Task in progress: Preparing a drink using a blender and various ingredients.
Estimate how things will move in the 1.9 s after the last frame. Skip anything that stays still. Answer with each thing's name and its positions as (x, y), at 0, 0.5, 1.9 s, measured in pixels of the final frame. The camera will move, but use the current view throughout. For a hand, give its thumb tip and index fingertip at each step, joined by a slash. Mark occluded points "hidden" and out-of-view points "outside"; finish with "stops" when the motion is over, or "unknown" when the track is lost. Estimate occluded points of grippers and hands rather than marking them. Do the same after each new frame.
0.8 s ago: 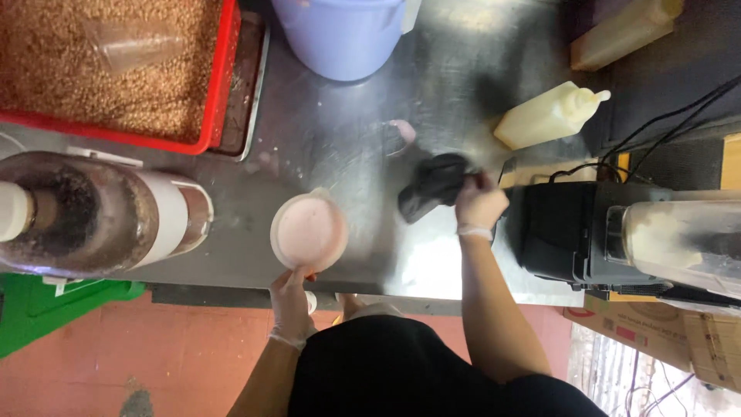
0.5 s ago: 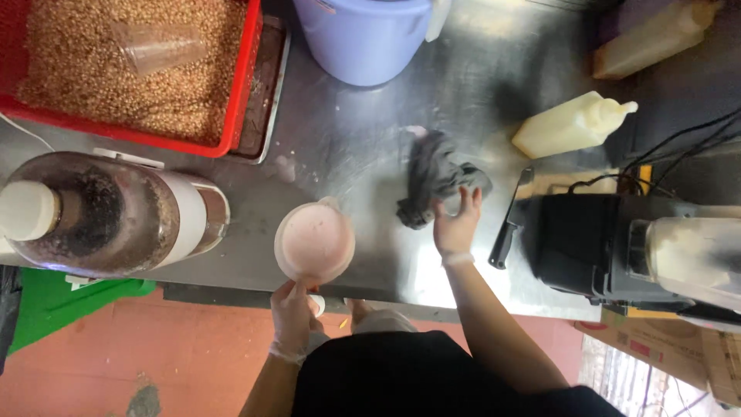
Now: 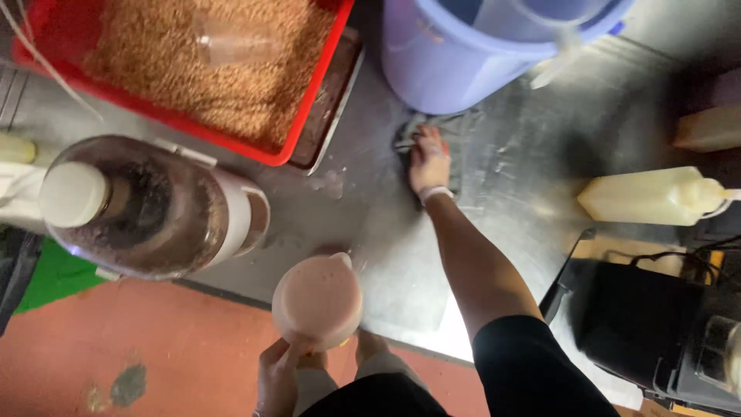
plastic jug of pink drink: (316, 301) (273, 336) (144, 377)
dark grey cloth: (431, 145) (341, 205) (256, 210)
left hand: (301, 340)/(308, 349) (266, 386)/(271, 385) outside
right hand: (417, 150)/(415, 139) (306, 228)/(312, 217) (270, 240)/(253, 214)

